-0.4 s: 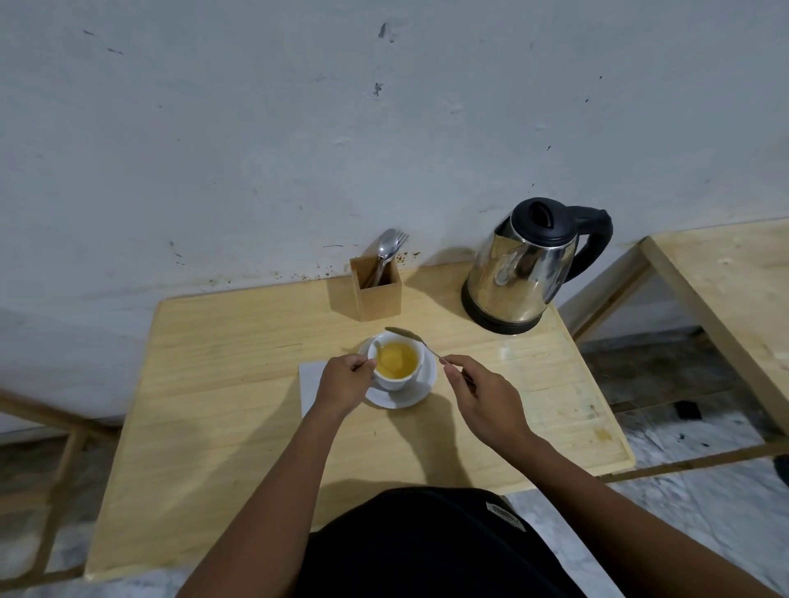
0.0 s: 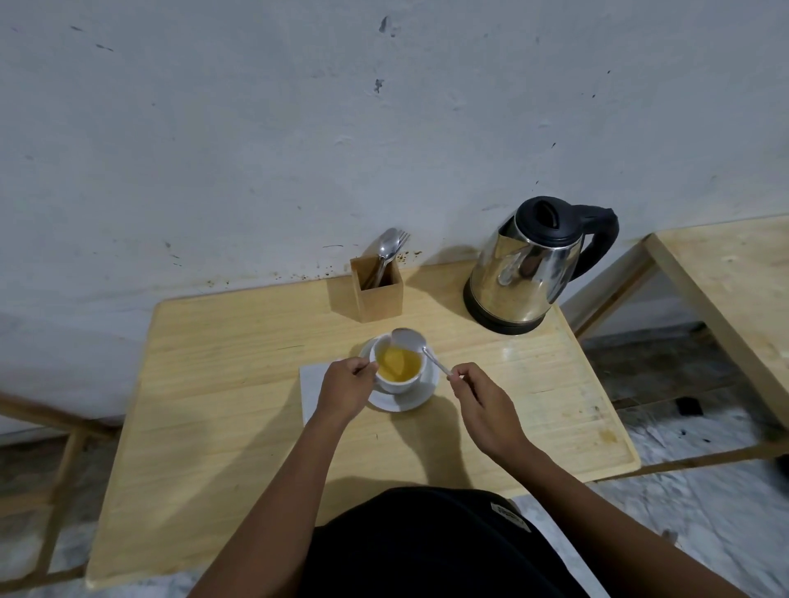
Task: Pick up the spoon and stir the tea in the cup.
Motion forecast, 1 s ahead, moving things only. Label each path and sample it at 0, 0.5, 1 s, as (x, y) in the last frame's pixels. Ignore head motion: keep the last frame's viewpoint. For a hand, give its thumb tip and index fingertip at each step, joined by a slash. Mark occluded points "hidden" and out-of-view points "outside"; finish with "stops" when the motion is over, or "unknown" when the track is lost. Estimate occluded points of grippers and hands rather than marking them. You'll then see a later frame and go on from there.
metal spoon: (428, 353) (457, 349) (453, 349)
right hand: (455, 376)/(450, 386) (468, 366)/(462, 372) (461, 369)/(465, 367)

